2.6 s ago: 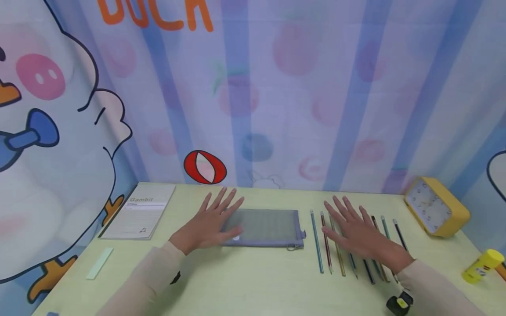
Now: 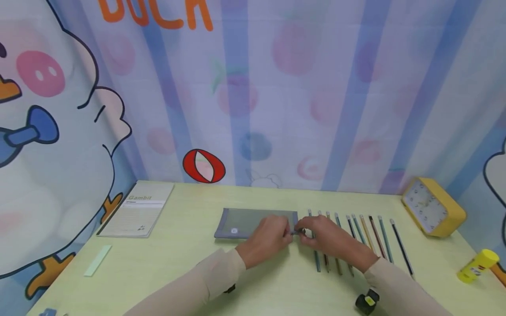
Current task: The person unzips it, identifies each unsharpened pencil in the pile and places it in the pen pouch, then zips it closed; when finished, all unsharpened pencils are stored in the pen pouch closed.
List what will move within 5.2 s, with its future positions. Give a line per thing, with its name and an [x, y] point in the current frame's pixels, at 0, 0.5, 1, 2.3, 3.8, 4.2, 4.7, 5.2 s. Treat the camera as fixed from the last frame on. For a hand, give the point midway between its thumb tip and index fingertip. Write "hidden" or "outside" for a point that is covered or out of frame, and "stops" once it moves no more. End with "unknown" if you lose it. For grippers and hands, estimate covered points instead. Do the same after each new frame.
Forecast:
gray mesh pen pouch: [251, 222] [254, 212] [248, 215] [257, 212] [264, 217] [260, 222] stops
left hand: [283, 230] [285, 213] [275, 219] [215, 211] [249, 217] stops
right hand: [292, 228] [291, 217] [292, 221] [297, 216] [294, 213] [292, 216] [308, 216] [350, 205]

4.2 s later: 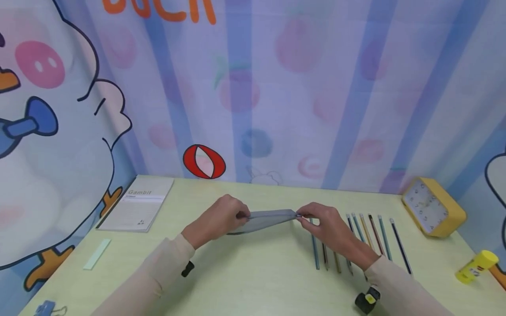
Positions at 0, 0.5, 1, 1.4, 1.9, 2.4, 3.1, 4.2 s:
teal unsharpened pencil: [385, 241] [385, 241] [385, 241] [385, 241] [385, 241] [403, 241] [403, 229] [268, 226]
right hand: [292, 214] [308, 214] [351, 204] [376, 211] [374, 225] [373, 226] [369, 221] [266, 208]

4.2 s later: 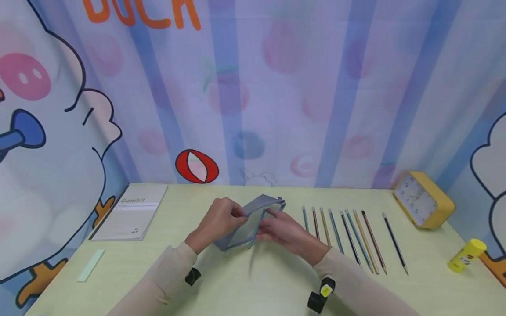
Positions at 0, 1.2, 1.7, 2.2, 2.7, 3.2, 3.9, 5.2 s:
orange unsharpened pencil: [366, 241] [366, 241] [366, 241] [366, 241] [366, 241] [366, 241] [366, 241] [368, 225]
right hand: [260, 209] [253, 209] [272, 221] [319, 209] [351, 207] [354, 211] [352, 216] [351, 216]

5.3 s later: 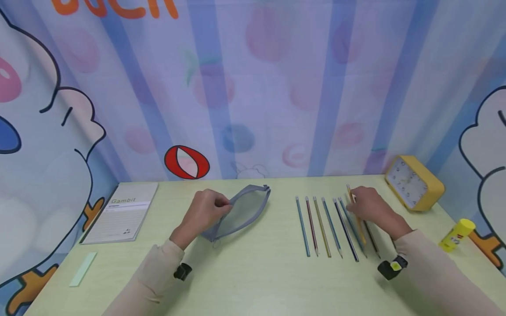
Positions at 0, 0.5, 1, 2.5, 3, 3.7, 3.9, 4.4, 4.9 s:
gray mesh pen pouch: [240, 212] [240, 211] [240, 211] [232, 217] [231, 212] [235, 212] stops
orange unsharpened pencil: [357, 218] [335, 202] [278, 224] hidden hidden hidden hidden hidden hidden
right hand: [341, 201] [319, 184] [270, 206] [239, 197] [241, 201] [314, 189] [328, 192] [332, 204] [330, 209]

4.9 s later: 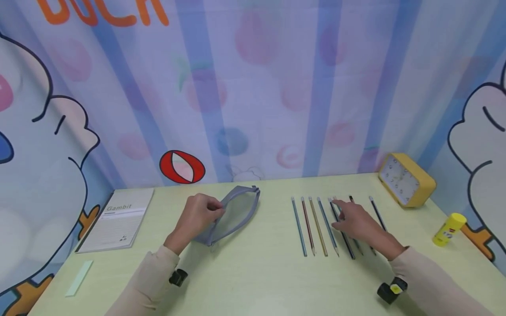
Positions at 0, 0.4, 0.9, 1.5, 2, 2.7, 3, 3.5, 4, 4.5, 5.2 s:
dark blue striped unsharpened pencil: [342, 230] [342, 230] [342, 235] [336, 221] [316, 224] [255, 222] [238, 218] [225, 217] hidden hidden hidden
right hand: [326, 208] [326, 209] [329, 206] [324, 203] [303, 203] [252, 204] [242, 200] [233, 203] [236, 201] [246, 206] [300, 202]

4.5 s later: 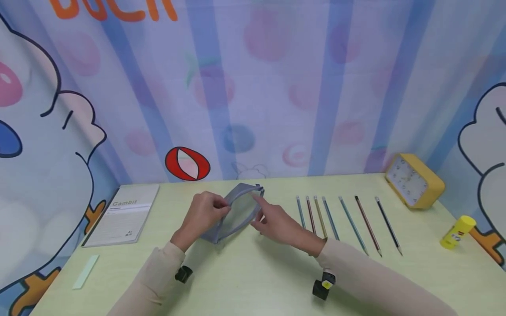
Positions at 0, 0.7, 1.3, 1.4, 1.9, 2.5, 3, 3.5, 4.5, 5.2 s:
yellow unsharpened pencil: [321, 219] [321, 219] [321, 219] [321, 219] [321, 219] [331, 245] [313, 216] [257, 230] hidden [236, 199]
right hand: [252, 204] [306, 201] [312, 204] [312, 204] [311, 210] [311, 212] [299, 201] [249, 209] [230, 201] [239, 200]

